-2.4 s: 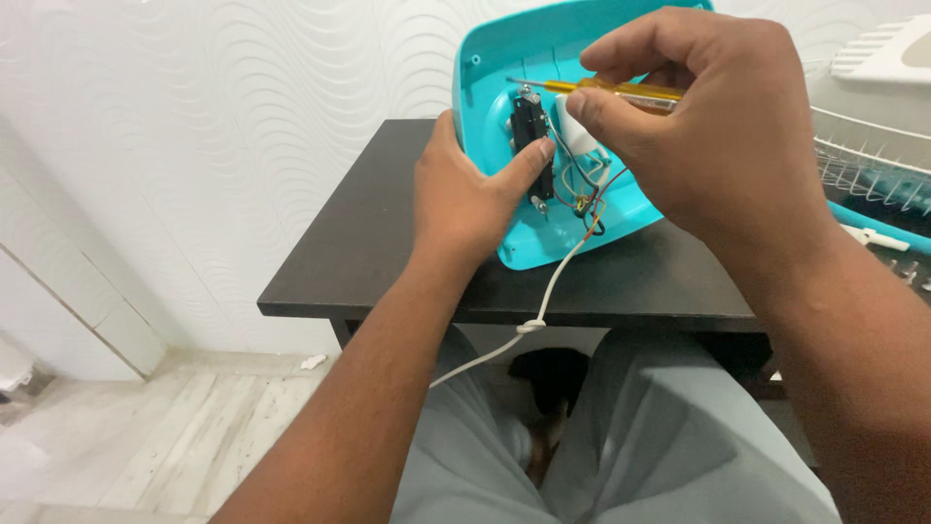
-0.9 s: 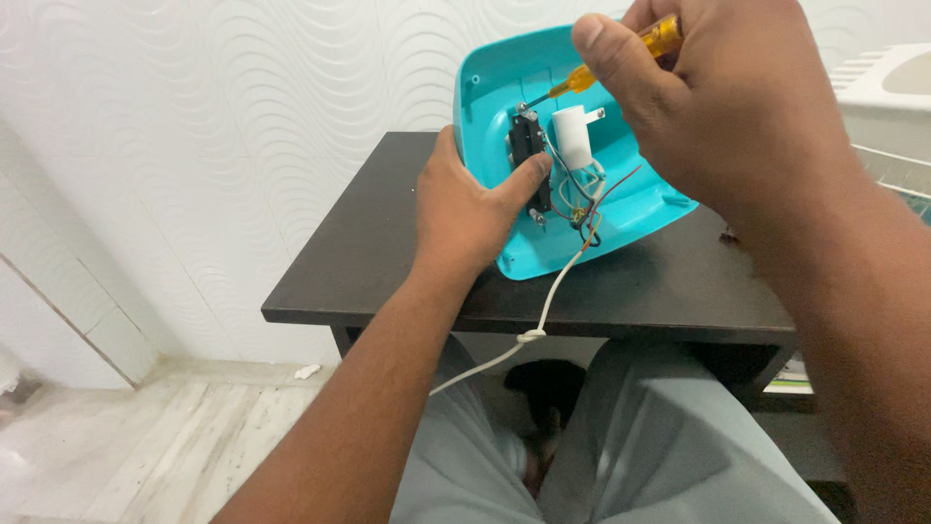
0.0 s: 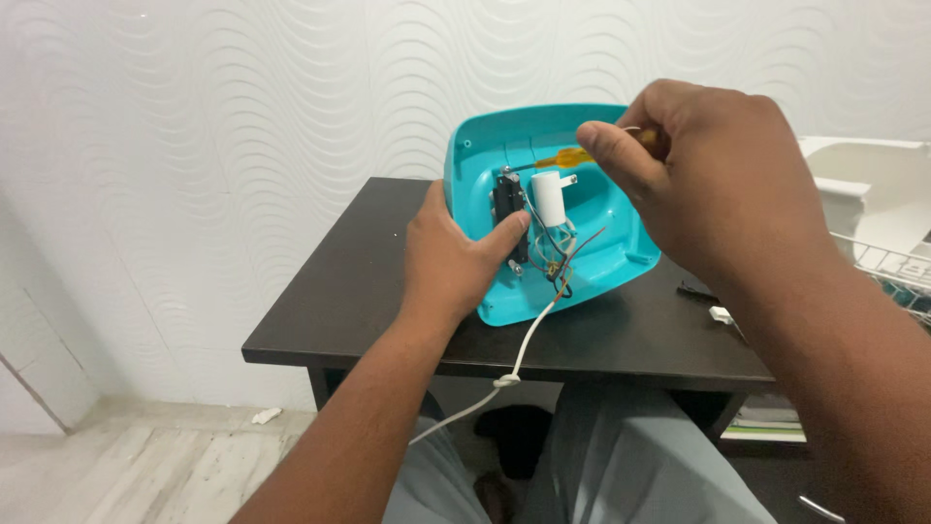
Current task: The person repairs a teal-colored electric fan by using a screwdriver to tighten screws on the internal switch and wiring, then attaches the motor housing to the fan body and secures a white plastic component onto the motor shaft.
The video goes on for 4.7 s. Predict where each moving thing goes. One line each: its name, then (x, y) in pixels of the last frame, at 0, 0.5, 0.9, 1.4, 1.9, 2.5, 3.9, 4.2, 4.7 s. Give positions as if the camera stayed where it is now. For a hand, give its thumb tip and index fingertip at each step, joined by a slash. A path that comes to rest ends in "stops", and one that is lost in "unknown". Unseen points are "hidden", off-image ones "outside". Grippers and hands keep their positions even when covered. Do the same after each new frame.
right hand: (595, 144)/(635, 150) (587, 149)/(615, 141) (579, 151)/(608, 120) (601, 159)/(616, 126) (580, 163)/(603, 118) (589, 139)/(624, 152) (567, 160)/(606, 130) (585, 150)/(618, 155) (587, 138)/(621, 152)

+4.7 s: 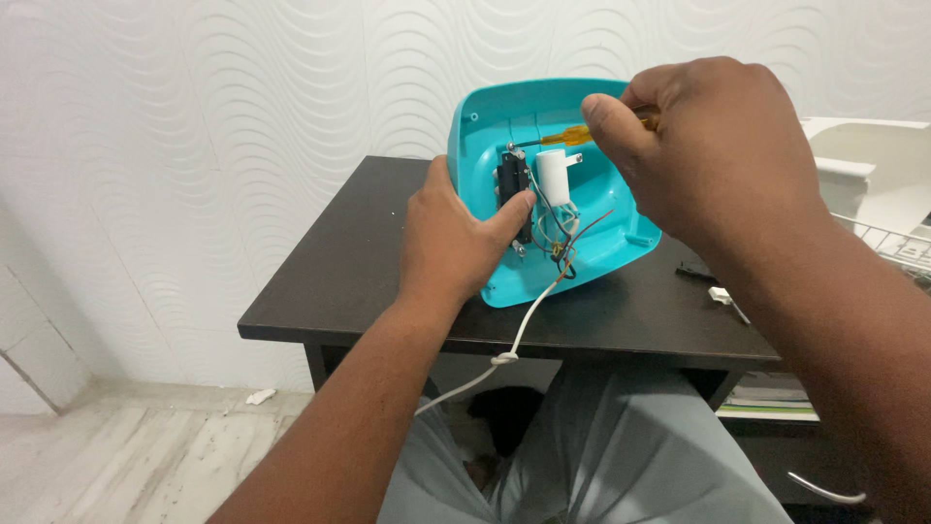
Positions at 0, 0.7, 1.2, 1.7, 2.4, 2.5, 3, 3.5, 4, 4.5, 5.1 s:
teal fan base with switch and wiring: (556, 188) (556, 188) (555, 188) (556, 185) (557, 188) (557, 189) (560, 187) (558, 176) (573, 170) (570, 180) (583, 185)
yellow screwdriver: (585, 132) (577, 124) (582, 126) (584, 128) (581, 134) (579, 134) (589, 124) (546, 207) (586, 202) (589, 212) (594, 221)
left hand: (531, 199)/(477, 185) (529, 202)/(475, 186) (531, 201)/(477, 188) (532, 200)/(476, 186) (537, 201)/(478, 186) (536, 201)/(477, 187) (535, 202)/(477, 187) (525, 196)/(480, 178) (524, 192)/(498, 173) (526, 198)/(487, 177) outside
right hand: (599, 111)/(633, 127) (572, 116)/(599, 141) (557, 133)/(582, 131) (561, 132)/(581, 102) (565, 157)/(567, 134) (564, 157)/(570, 129) (570, 124)/(582, 119) (559, 247)/(543, 200) (560, 254)/(561, 206) (570, 252)/(567, 216) (568, 265)/(570, 228)

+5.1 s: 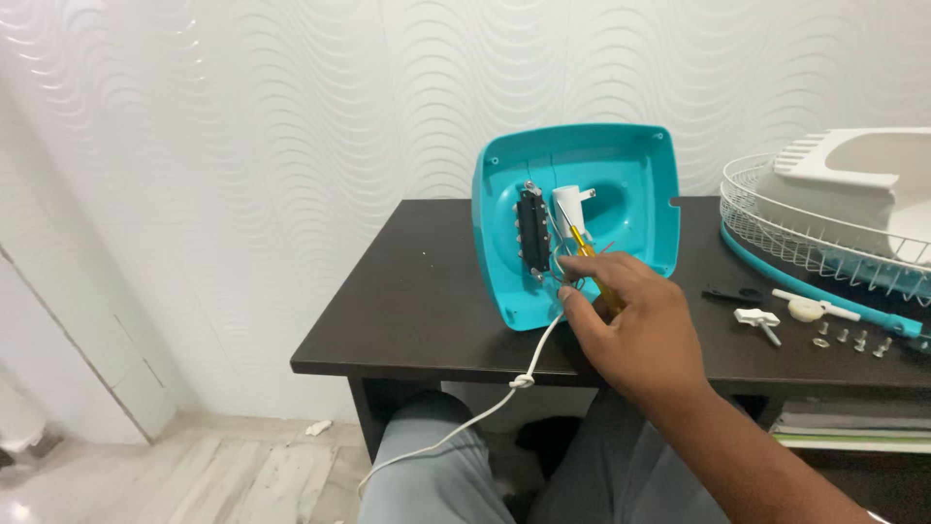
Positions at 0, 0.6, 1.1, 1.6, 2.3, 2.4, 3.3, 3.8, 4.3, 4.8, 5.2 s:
teal fan base with switch and wiring: (576, 221) (577, 228) (577, 229) (581, 219) (558, 213) (544, 213) (531, 205) (539, 213) stops
yellow screwdriver: (588, 253) (579, 261) (585, 258) (633, 240) (603, 283) (601, 294) (560, 247) (599, 229) (604, 251) stops
left hand: outside outside (376, 1)/(376, 14) (495, 218)/(489, 198) (544, 284)/(502, 222) (545, 281)/(490, 222) (511, 232)/(467, 207) (531, 231)/(505, 214) (549, 246)/(538, 242) stops
right hand: (566, 294)/(567, 260) (562, 303)/(560, 269) (562, 306)/(563, 267) (616, 274)/(609, 231) (577, 320)/(584, 265) (581, 307)/(580, 275) (555, 260)/(555, 230) (596, 241)/(623, 205) (593, 250)/(596, 241) (598, 246)/(604, 245) (598, 248)/(604, 247)

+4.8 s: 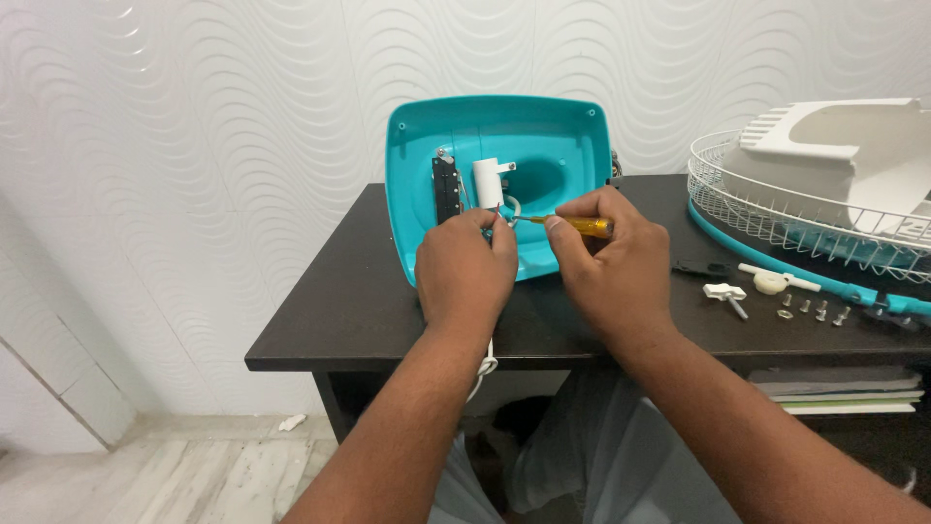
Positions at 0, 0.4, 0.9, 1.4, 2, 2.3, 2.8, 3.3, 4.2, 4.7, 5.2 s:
yellow screwdriver: (567, 224) (567, 224) (613, 215) (604, 224) (611, 211) (600, 196) (603, 205) (598, 213) (517, 295) (533, 292) (537, 284)
left hand: (500, 223)/(495, 221) (502, 226)/(497, 225) (502, 226)/(496, 228) (503, 228)/(499, 232) (505, 230)/(502, 235) (508, 230)/(505, 235) (513, 234)/(509, 240) (509, 232)/(506, 240) (529, 263)/(503, 247) (527, 256)/(504, 235) (523, 265)/(504, 236)
right hand: (554, 220)/(561, 219) (555, 222)/(562, 220) (596, 213)/(592, 198) (576, 219)/(566, 213) (587, 203)/(584, 184) (583, 203)/(578, 162) (583, 198)/(586, 173) (607, 183)/(578, 209) (541, 262)/(510, 294) (555, 258)/(526, 285) (558, 260)/(533, 274)

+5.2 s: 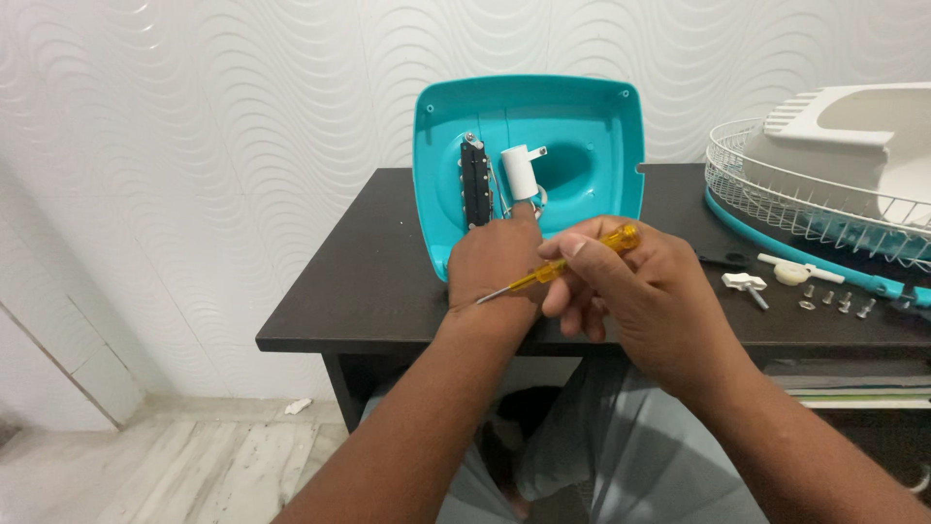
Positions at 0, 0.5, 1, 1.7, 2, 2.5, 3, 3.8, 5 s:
yellow screwdriver: (559, 266) (550, 295) (549, 342) (544, 314) (565, 298) (549, 297) (558, 285) (548, 297) (674, 241)
left hand: (541, 248)/(520, 218) (532, 243)/(520, 228) (538, 243)/(523, 215) (537, 248)/(517, 214) (535, 247)/(518, 213) (537, 252)/(515, 210) (543, 259)/(515, 214) (542, 268)/(513, 206) (551, 248)/(531, 211)
right hand: (581, 242)/(553, 257) (545, 305)/(533, 288) (539, 352)/(532, 355) (544, 330)/(550, 308) (562, 313)/(558, 299) (540, 313)/(550, 289) (546, 301)/(539, 259) (535, 307)/(517, 277) (675, 263)/(674, 220)

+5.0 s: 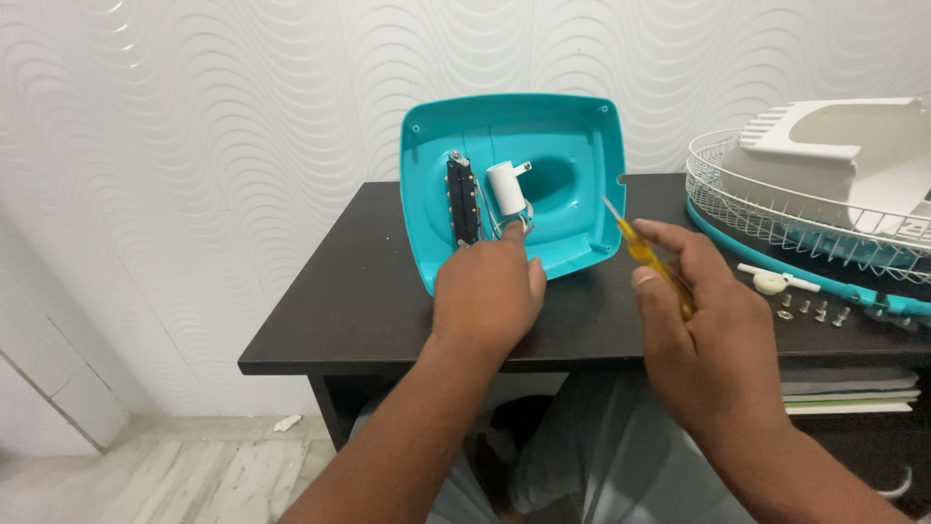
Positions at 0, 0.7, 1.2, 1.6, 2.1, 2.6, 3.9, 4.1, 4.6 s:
yellow screwdriver: (650, 258) (641, 296) hidden hidden hidden hidden (626, 287) stops
left hand: (534, 263)/(514, 227) (525, 235)/(521, 235) (527, 238)/(525, 243) (527, 238)/(528, 244) (529, 238)/(528, 242) (530, 242)/(532, 243) (483, 211)/(487, 209) (445, 217)/(436, 197) (448, 225)/(440, 205)
right hand: (652, 279)/(651, 236) (606, 298)/(624, 262) (537, 238)/(537, 222) (544, 232)/(547, 222) (541, 232)/(549, 227) (534, 205)/(547, 246) (493, 241)/(510, 231) (495, 252)/(493, 236) (505, 250)/(504, 239)

